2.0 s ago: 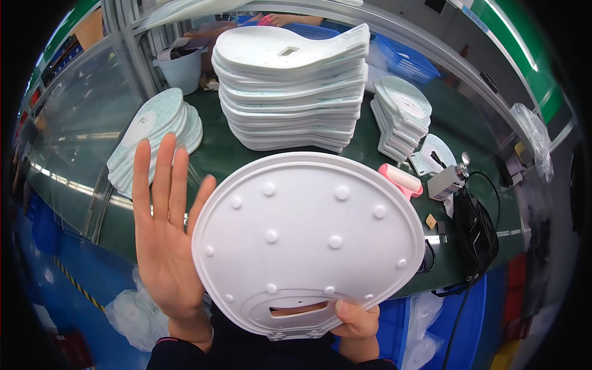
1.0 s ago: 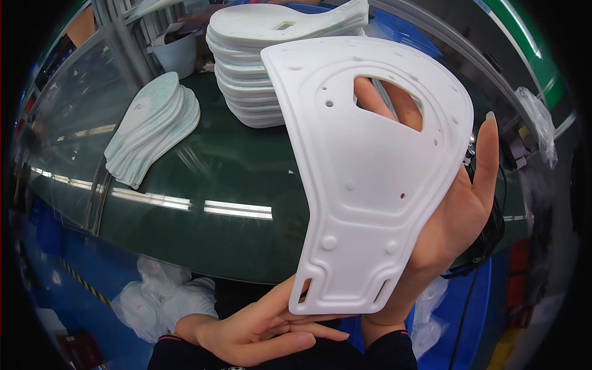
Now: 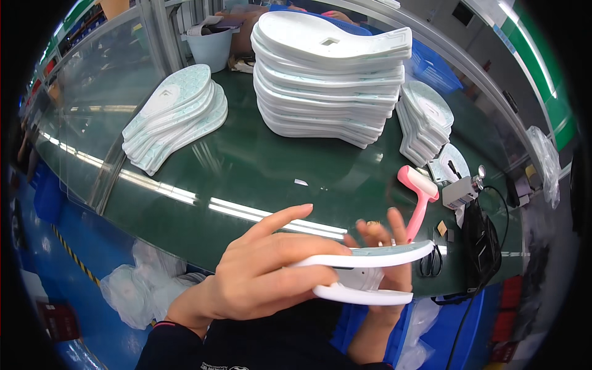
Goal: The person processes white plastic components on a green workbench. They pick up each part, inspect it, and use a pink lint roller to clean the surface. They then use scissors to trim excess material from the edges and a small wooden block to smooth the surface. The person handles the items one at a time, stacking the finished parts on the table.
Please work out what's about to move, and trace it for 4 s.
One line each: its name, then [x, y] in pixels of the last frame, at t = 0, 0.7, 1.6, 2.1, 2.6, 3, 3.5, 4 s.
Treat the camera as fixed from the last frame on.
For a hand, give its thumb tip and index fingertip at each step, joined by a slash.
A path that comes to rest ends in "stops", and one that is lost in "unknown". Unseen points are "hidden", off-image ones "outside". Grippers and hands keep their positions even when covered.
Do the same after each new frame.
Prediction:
white and teal paddle-shaped part: [365, 270] [341, 253] [353, 257] [357, 248] [360, 251] [339, 258] [359, 257] [350, 258]
left hand: [329, 283]/[326, 277] [314, 319]/[278, 212] [329, 294]/[358, 252] [289, 268]/[273, 247] [289, 267]/[271, 244] [297, 249]/[295, 235] [324, 285]/[313, 260] [339, 292]/[337, 256]
right hand: [388, 267]/[390, 213] [416, 276]/[412, 264] [369, 276]/[397, 258] [348, 292]/[389, 229] [359, 302]/[423, 225] [347, 299]/[412, 242] [357, 277]/[371, 222] [352, 276]/[354, 227]

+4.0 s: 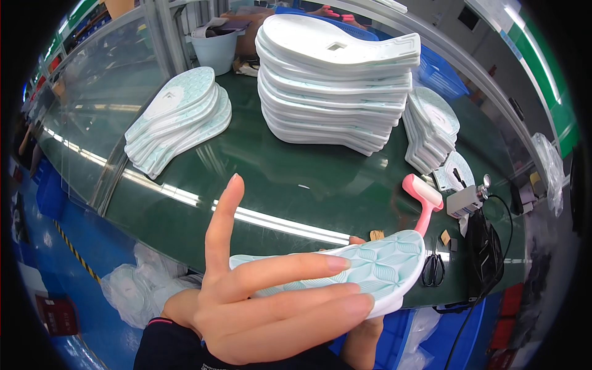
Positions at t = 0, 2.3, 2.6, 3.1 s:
white and teal paddle-shaped part: [356, 273] [345, 41] [339, 43] [339, 43]
left hand: [343, 307]/[345, 277] [293, 46]/[277, 18] [210, 105]/[200, 86] [180, 103]/[184, 93]
right hand: [357, 289]/[360, 238] [420, 97]/[414, 60] [386, 182]/[378, 149] [338, 248]/[327, 228]

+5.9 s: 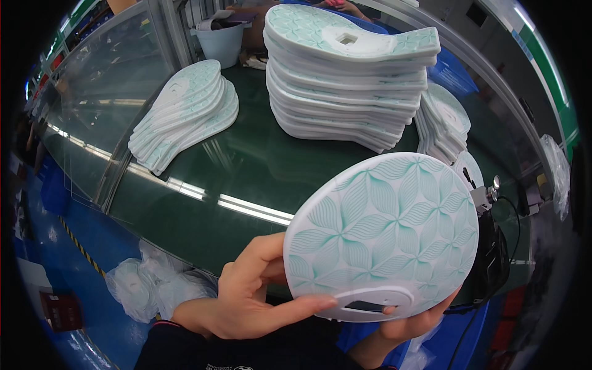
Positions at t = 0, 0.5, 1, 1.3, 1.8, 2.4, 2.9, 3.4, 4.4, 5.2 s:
white and teal paddle-shaped part: [379, 245] [381, 253] [381, 259] [380, 256] [377, 262] [379, 265] [381, 270] [357, 289] [361, 250] [331, 229]
pink lint roller: [476, 213] [476, 213] [476, 213] [476, 213] [476, 213] [476, 213] [476, 213] [478, 202] [441, 207] [437, 211]
left hand: [316, 284]/[314, 242] [276, 273]/[297, 252] [273, 278]/[289, 258] [266, 270]/[286, 256] [254, 279]/[275, 263] [263, 279]/[278, 256] [305, 266]/[309, 230] [268, 265]/[264, 240] [215, 212]/[206, 183] [288, 206]/[292, 182]
right hand: [453, 294]/[448, 253] [449, 290]/[445, 250] [449, 296]/[444, 255] [449, 303]/[442, 258] [445, 304]/[439, 260] [441, 312]/[430, 263] [429, 258]/[427, 228] [474, 238]/[462, 228] [453, 231]/[443, 228] [385, 242]/[395, 222]

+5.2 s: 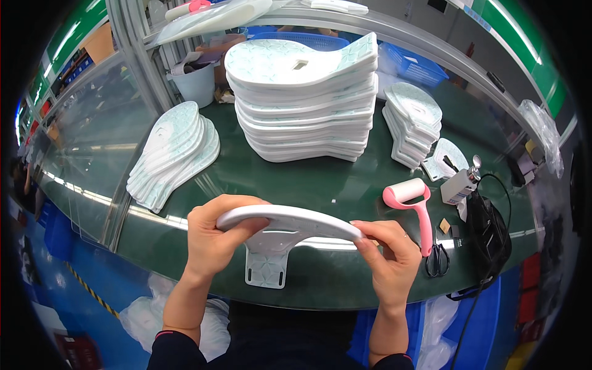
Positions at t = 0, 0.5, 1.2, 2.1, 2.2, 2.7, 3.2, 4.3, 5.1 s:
white and teal paddle-shaped part: [282, 233] [299, 269] [315, 265] [311, 266] [311, 267] [317, 275] [317, 277] [317, 280] [320, 283]
dark-handled scissors: [437, 257] [437, 257] [437, 257] [433, 258] [425, 263] [382, 289] [380, 294] [376, 301] [380, 305]
left hand: [262, 224]/[261, 202] [277, 270]/[261, 266] [303, 277]/[296, 262] [308, 282]/[297, 266] [308, 284]/[296, 267] [308, 290]/[304, 282] [310, 289]/[305, 288] [307, 288]/[309, 296] [310, 300]/[308, 293]
right hand: [356, 241]/[361, 222] [354, 284]/[370, 276] [346, 286]/[357, 264] [430, 265]/[443, 234] [423, 269]/[434, 238] [385, 305]/[378, 278] [385, 312]/[379, 283] [383, 308]/[372, 284] [385, 318]/[381, 291]

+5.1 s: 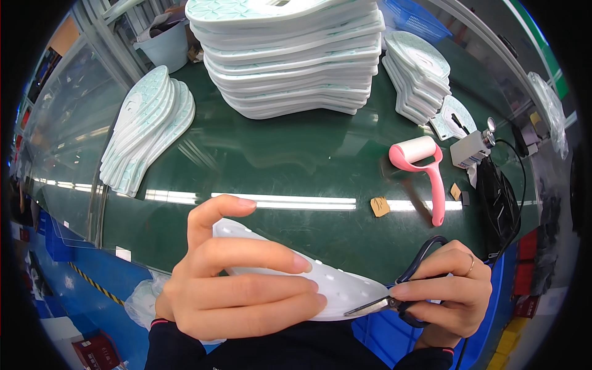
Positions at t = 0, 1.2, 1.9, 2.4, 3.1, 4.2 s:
white and teal paddle-shaped part: [322, 285] [296, 294] [356, 214] [338, 217] [340, 206] [441, 137]
dark-handled scissors: [396, 299] [451, 234] stops
left hand: [310, 311]/[307, 299] [287, 288]/[254, 223] [281, 301]/[248, 204] [245, 293]/[203, 219] [223, 285]/[215, 191] [315, 353]/[242, 174]
right hand: [402, 317]/[400, 287] [408, 257]/[416, 209] [400, 272]/[375, 243] [362, 302]/[350, 251] [413, 282]/[344, 220] [453, 222]/[429, 116]

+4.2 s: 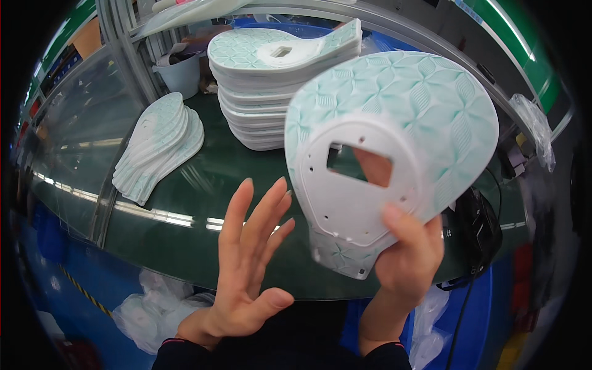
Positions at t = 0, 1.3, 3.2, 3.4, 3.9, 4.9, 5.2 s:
white and teal paddle-shaped part: [379, 157] [344, 201] [328, 271] [328, 277] [312, 278] [285, 247] [289, 248]
pink lint roller: [396, 192] [396, 192] [396, 192] [396, 192] [396, 192] [365, 265] [405, 205]
left hand: [294, 310]/[247, 185] [249, 242]/[231, 176] [295, 288]/[288, 275] [294, 298]/[292, 294] [290, 301]/[291, 298] [282, 264]/[290, 254] [275, 267]/[280, 259]
right hand: [390, 212]/[375, 145] [416, 211]/[364, 182] [369, 262]/[365, 218] [391, 259]/[387, 215] [323, 302]/[339, 257] [390, 292]/[401, 254] [425, 215]/[427, 213]

